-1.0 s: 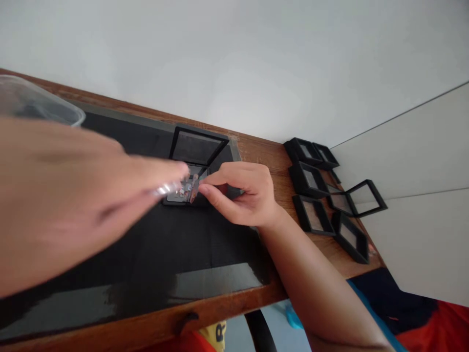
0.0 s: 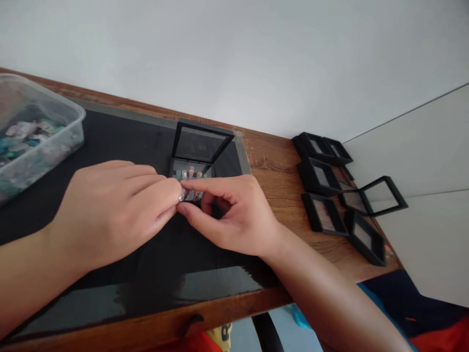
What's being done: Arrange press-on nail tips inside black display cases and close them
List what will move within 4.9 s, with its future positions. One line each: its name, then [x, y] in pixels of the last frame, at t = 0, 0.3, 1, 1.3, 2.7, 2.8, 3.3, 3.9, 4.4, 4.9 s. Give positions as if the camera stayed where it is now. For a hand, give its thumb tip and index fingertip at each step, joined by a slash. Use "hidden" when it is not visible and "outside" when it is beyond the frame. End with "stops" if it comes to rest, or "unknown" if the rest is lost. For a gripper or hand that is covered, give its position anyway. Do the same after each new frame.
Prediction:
shiny silver nail tip: [181, 198] [182, 199] [209, 189] [207, 188] [188, 204] [188, 205] [192, 200] [204, 196] [205, 192] [204, 191]
left hand: [165, 189]/[156, 209] [168, 191]/[155, 214] [175, 185]/[168, 185] [183, 189]/[177, 185] [190, 188]/[181, 214] [188, 186]/[178, 216] [190, 177]/[182, 207] [158, 147]/[152, 197] [155, 157]/[155, 205] [151, 172]/[159, 210]
right hand: [179, 205]/[175, 189] [180, 208]/[173, 195] [217, 195]/[198, 186] [210, 194]/[194, 182] [179, 211]/[181, 192] [179, 216]/[183, 194] [187, 208]/[189, 188] [204, 205]/[205, 192] [209, 199]/[209, 190] [208, 196]/[205, 190]

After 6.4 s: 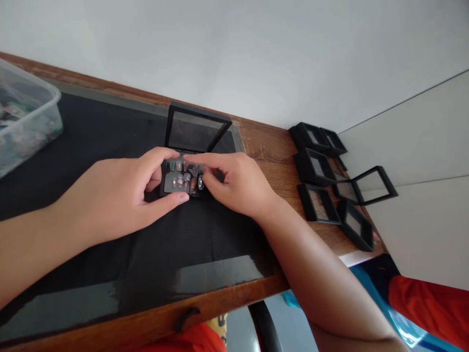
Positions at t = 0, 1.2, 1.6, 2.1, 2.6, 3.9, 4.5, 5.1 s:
right hand: [208, 169]/[181, 158] [205, 186]/[202, 178] [202, 186]/[197, 179] [193, 191]/[198, 190] [197, 187]/[190, 190] [204, 175]/[178, 167] [202, 180]/[179, 181] [200, 182]/[179, 183]

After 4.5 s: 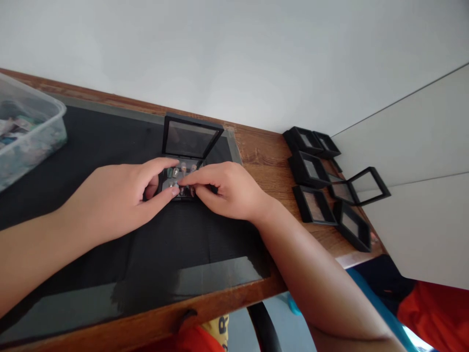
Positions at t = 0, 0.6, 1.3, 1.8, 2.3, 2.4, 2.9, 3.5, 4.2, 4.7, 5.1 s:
left hand: [174, 187]/[172, 168] [171, 189]/[169, 168] [168, 183]/[166, 163] [162, 174]/[164, 161] [166, 178]/[167, 164] [166, 177]/[166, 165] [169, 181]/[166, 165] stops
right hand: [198, 184]/[176, 185] [196, 186]/[176, 187] [201, 183]/[182, 190] [199, 186]/[183, 193] [194, 191]/[176, 196] [194, 190]/[176, 194] [197, 187]/[178, 190] [200, 186]/[183, 189] [197, 186]/[194, 179] stops

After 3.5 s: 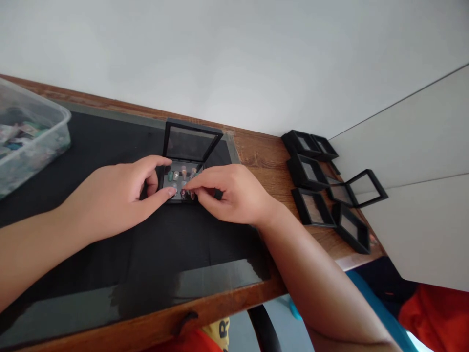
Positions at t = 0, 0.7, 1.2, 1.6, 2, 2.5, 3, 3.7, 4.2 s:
right hand: [200, 189]/[184, 192] [197, 189]/[194, 183] [197, 186]/[192, 183] [198, 186]/[194, 184] [200, 185]/[197, 188] [198, 179]/[186, 180] [197, 194]/[198, 187] [196, 191]/[200, 184] [192, 183]/[194, 187]

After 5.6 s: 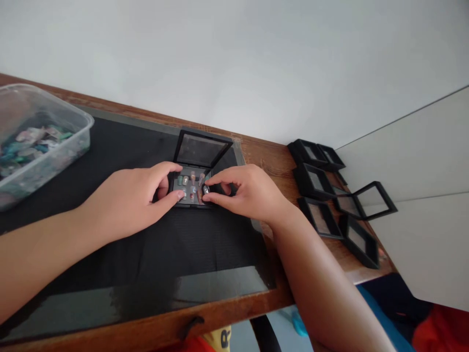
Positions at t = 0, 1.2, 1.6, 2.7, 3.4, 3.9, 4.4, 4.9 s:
black hinged display case with nail tips: [192, 184] [192, 184] [192, 184] [187, 192] [188, 191] [186, 194] [195, 189] [195, 185]
shiny silver nail tip: [206, 190] [206, 193] [206, 193] hidden [202, 200] [202, 202] [206, 198] [205, 193]
left hand: [180, 190]/[177, 174] [181, 191]/[177, 175] [179, 180]/[167, 182] [184, 208]/[178, 164] [184, 210]/[178, 165] [182, 211]/[177, 168] [189, 209]/[182, 169] [193, 209]/[189, 159]
right hand: [203, 196]/[204, 187] [219, 161]/[219, 132] [232, 150]/[219, 147] [202, 217]/[194, 212] [195, 229]/[188, 162] [192, 231]/[186, 167] [193, 223]/[185, 165] [193, 211]/[187, 162]

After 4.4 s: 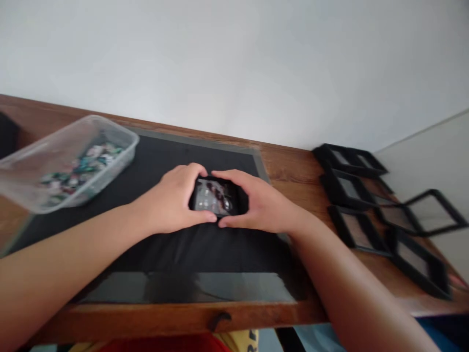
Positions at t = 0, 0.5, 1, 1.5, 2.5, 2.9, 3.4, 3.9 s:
black hinged display case with nail tips: [216, 197] [217, 193] [210, 198] [213, 193] [212, 187] [215, 191] stops
shiny silver nail tip: [227, 205] [225, 200] [224, 206] [235, 198] [229, 190] hidden hidden hidden
left hand: [212, 215]/[204, 178] [215, 215]/[210, 169] [208, 221]/[203, 172] [211, 217]/[204, 162] [214, 191]/[207, 189] [215, 195]/[204, 194] [217, 194]/[207, 194] [218, 195]/[212, 194]
right hand: [216, 227]/[208, 174] [215, 217]/[208, 172] [225, 238]/[215, 167] [231, 224]/[229, 159] [224, 195]/[225, 163] [222, 191]/[227, 164] [221, 196]/[229, 168] [220, 193]/[230, 173]

